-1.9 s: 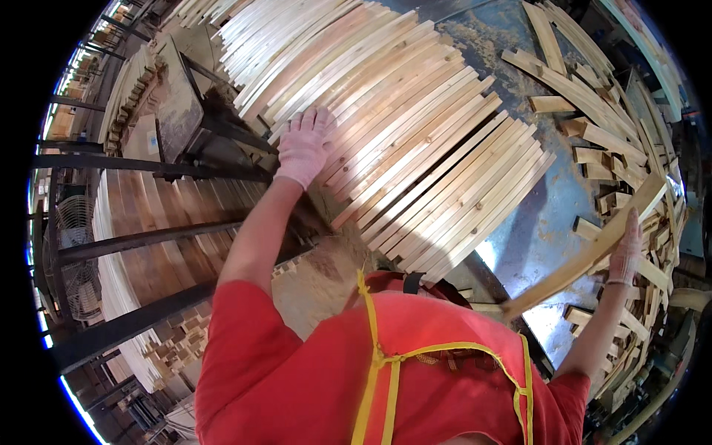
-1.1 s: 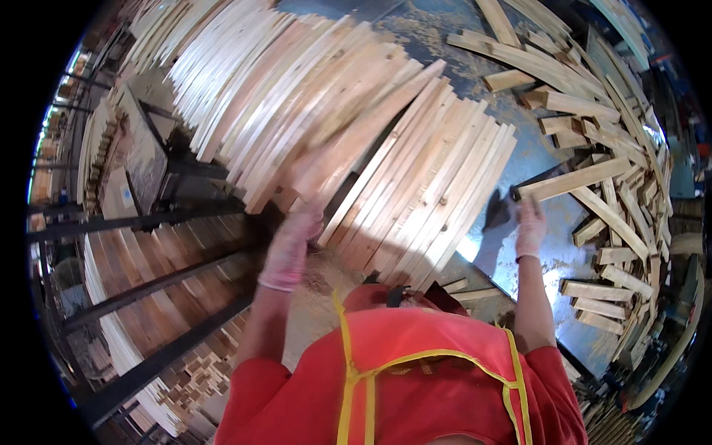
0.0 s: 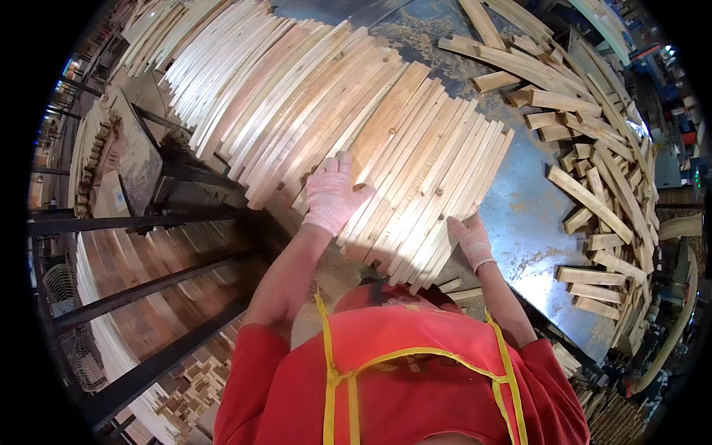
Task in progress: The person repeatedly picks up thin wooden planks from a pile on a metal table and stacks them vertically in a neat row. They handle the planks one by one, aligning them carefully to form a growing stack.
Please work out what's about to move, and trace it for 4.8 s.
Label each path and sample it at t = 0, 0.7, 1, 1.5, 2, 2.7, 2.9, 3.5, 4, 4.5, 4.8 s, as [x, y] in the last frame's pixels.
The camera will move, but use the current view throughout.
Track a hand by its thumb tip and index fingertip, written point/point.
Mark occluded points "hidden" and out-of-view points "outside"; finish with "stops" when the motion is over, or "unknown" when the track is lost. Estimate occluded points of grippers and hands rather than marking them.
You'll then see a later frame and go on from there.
long pale wooden plank: [592, 202] [571, 187] [564, 188] [544, 220] [514, 233] [485, 208] [495, 192] hidden hidden hidden hidden
reddish wooden plank: [379, 131] [370, 158] [370, 158] hidden hidden hidden hidden hidden hidden hidden hidden
bundle of wooden planks: [426, 178] [417, 187] [417, 187] [417, 187] [417, 187] [426, 194] [426, 191] [457, 192] [506, 149] [469, 210] [430, 186]
left hand: [364, 185]/[344, 151] [295, 196]/[284, 165] [325, 273]/[311, 260] [341, 242]/[344, 237] [369, 161]/[371, 160] [304, 205]/[295, 178] [344, 271]/[343, 271] [431, 179]/[398, 170] [481, 158]/[438, 129] [436, 194]/[436, 155] [368, 173]/[381, 151]
right hand: [449, 220]/[465, 207] [567, 196]/[570, 171] [563, 197]/[564, 176] [578, 170]/[571, 166] [497, 200]/[512, 190] [480, 202]/[481, 200] [467, 204]/[483, 197] [501, 186]/[501, 177] [546, 171]/[547, 156] [514, 225]/[524, 203] [470, 230]/[485, 204]

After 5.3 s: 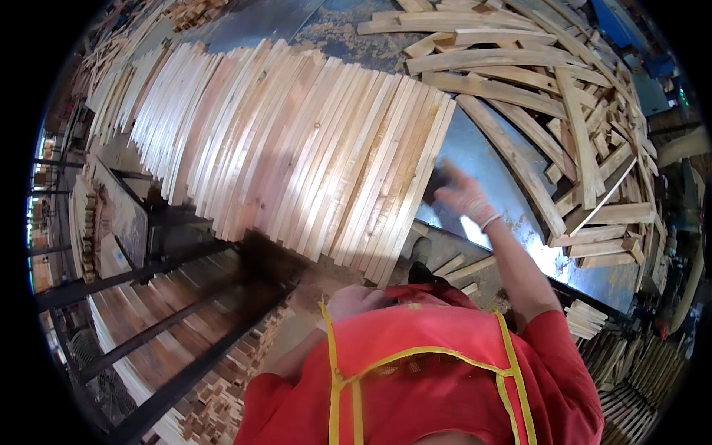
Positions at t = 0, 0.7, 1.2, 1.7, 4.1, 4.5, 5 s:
tan wooden plank: [389, 187] [404, 177] [381, 163] hidden hidden hidden hidden
left hand: [378, 298]/[371, 295] [363, 280]/[373, 277] [380, 212]/[354, 164] [271, 184]/[252, 153] [270, 246]/[267, 242] [310, 246]/[316, 243] [259, 238]/[299, 242]
right hand: [437, 197]/[442, 162] [428, 192]/[429, 171] [416, 189]/[423, 169] [411, 197]/[430, 166] [394, 204]/[416, 179] [400, 206]/[416, 178] [404, 208]/[413, 182]

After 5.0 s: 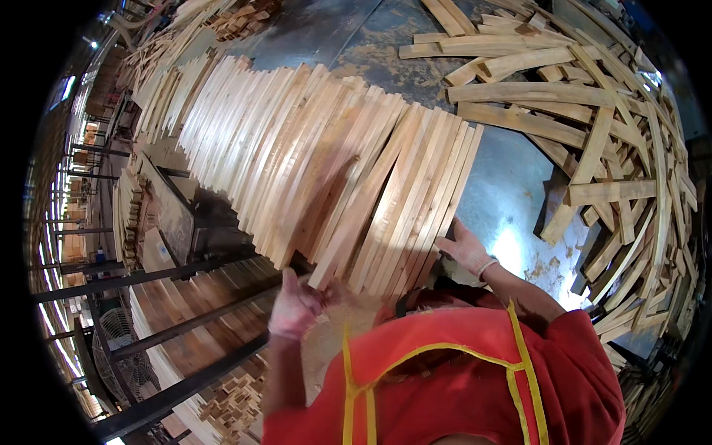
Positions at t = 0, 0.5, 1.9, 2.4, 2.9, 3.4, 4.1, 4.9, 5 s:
thin wooden plank: [362, 204] [373, 196] [406, 170] hidden hidden hidden hidden hidden hidden
flat tan wooden plank: [612, 191] [612, 191] [608, 193] [500, 240] [462, 211] [448, 199] hidden hidden hidden
long light wooden plank: hidden hidden [561, 146] [561, 146] [561, 146] [544, 158] hidden hidden hidden
pair of pale wooden planks: hidden hidden hidden hidden hidden hidden [543, 118] [516, 120] [520, 122]
yellowish wooden plank: [581, 176] [581, 176] [581, 176] [581, 176] [581, 176] [581, 176] [550, 181] [551, 196] [551, 196]
left hand: [295, 266]/[333, 270] [318, 227]/[305, 196] [399, 209]/[393, 187] [327, 219]/[314, 190] [433, 251]/[428, 222] [438, 246]/[441, 217] [445, 246]/[441, 208] [449, 245]/[454, 212] [448, 246]/[455, 214]
right hand: [435, 242]/[448, 215] [432, 234]/[455, 210] [611, 179]/[613, 184] [476, 248]/[480, 237] [434, 263]/[447, 248] [547, 182]/[549, 167] [526, 199]/[532, 191] [559, 149]/[558, 124] [564, 148]/[560, 121]

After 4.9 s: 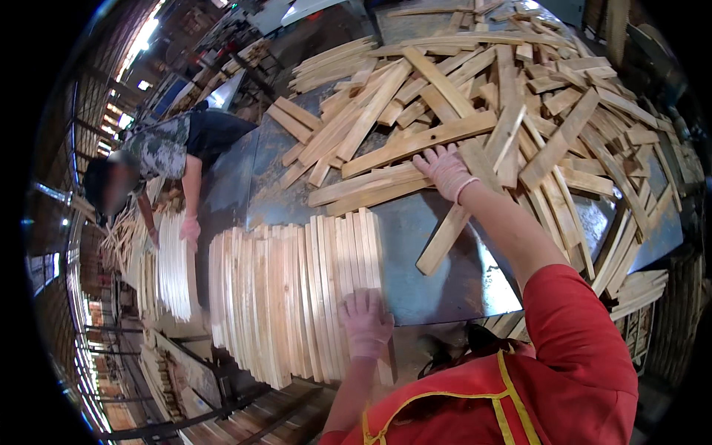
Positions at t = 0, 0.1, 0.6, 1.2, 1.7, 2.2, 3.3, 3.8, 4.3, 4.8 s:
pair of pale wooden planks: [384, 182] [391, 179] [408, 212] [389, 279] [390, 271] [390, 271] hidden hidden hidden hidden
yellowish wooden plank: [458, 217] [458, 217] [458, 217] [498, 241] hidden hidden hidden hidden hidden hidden
knotty wooden plank: [421, 141] [421, 141] [421, 141] [421, 141] [421, 141] [424, 173] hidden hidden hidden hidden
long tan wooden plank: hidden hidden hidden hidden [552, 159] [552, 159] [548, 187] [511, 245] [440, 291] [415, 281]
left hand: [389, 317]/[375, 291] [389, 318]/[375, 293] [391, 311]/[375, 288] [405, 314]/[385, 287] [412, 314]/[388, 288] [406, 314]/[389, 288] [415, 304]/[394, 279] [412, 308]/[396, 284] [456, 342]/[438, 324] [432, 325]/[413, 298]
right hand: [436, 174]/[420, 155] [441, 169]/[423, 149] [435, 270]/[442, 253] [487, 257]/[489, 235] [426, 187]/[427, 174] [459, 203]/[456, 188] [510, 221]/[518, 213] [508, 264]/[523, 230] [447, 300]/[452, 292] [470, 225]/[459, 201]

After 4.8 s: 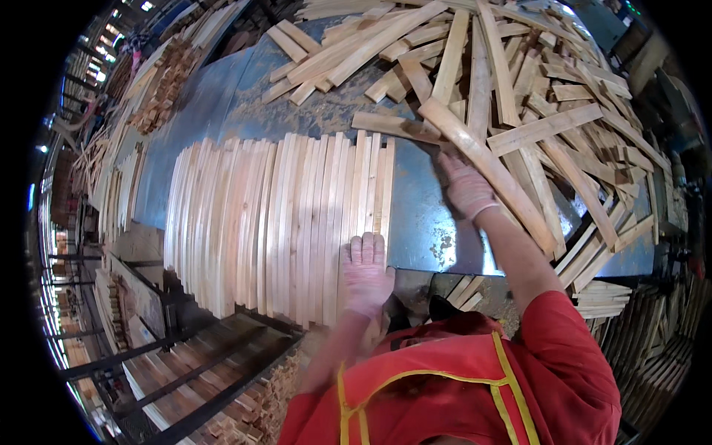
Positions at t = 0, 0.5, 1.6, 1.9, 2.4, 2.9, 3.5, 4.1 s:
long tan wooden plank: [384, 217] [374, 234] hidden hidden hidden hidden hidden hidden
row of wooden planks: [278, 228] [278, 228] [275, 224] [261, 213] [200, 207] stops
brown wooden plank: hidden hidden [440, 170] [440, 170] [440, 170] [378, 195] [320, 217] [245, 214]
light wooden plank: hidden hidden hidden hidden hidden [412, 91] [373, 136] [242, 214]
left hand: [391, 269]/[377, 235] [360, 264]/[347, 243] [394, 278]/[389, 254] [377, 271]/[380, 260] [248, 247]/[241, 225] [296, 242]/[286, 206] [286, 269]/[280, 251] [224, 290]/[225, 291]
right hand: [453, 176]/[447, 150] [511, 211]/[499, 178] [385, 235]/[392, 229] [371, 231]/[386, 232] [235, 211]/[257, 195] [313, 184]/[304, 169] [390, 141]/[398, 127] [245, 208]/[257, 201]

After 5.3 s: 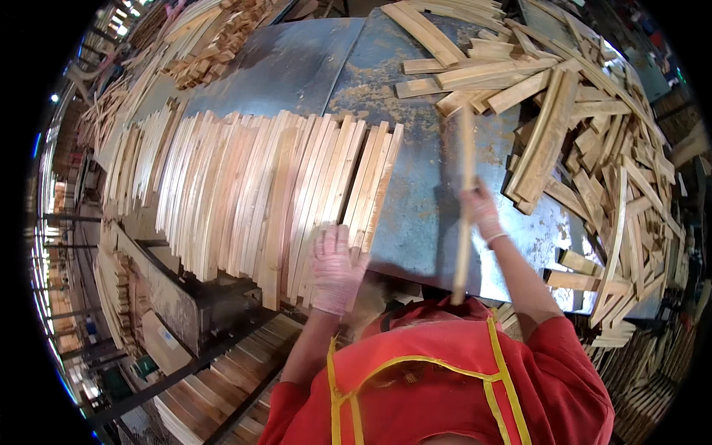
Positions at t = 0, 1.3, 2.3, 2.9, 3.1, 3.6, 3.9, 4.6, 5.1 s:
pair of brown wooden planks: [545, 139] [459, 196] [379, 219] [379, 219] hidden hidden hidden hidden hidden
pinkish wooden plank: hidden hidden [599, 257] [493, 224] [432, 211] [433, 234] [408, 224] [402, 225] [402, 225]
long pale wooden plank: hidden [584, 169] [584, 169] [564, 157] [550, 163] [439, 215] [414, 219] [422, 226] [422, 226]
orange-brown wooden plank: hidden [587, 279] [587, 279] [587, 279] [587, 279] [587, 279] [587, 279] [531, 275] [495, 268]
greyish wooden plank: hidden hidden hidden [642, 219] [642, 219] [642, 219] [642, 219] [642, 219] [596, 228]
left hand: [364, 257]/[340, 228] [452, 214]/[445, 204] [432, 278]/[427, 241] [490, 254]/[489, 240] [425, 258]/[416, 240] [447, 294]/[428, 274] [439, 301]/[424, 263] [512, 294]/[520, 260] [470, 310]/[460, 294]
right hand: [462, 190]/[468, 180] [460, 204]/[459, 191] [591, 264]/[611, 253] [600, 208]/[611, 192] [581, 225]/[592, 203] [432, 268]/[441, 242] [403, 272]/[405, 247] [539, 250]/[545, 222] [530, 198]/[529, 181]

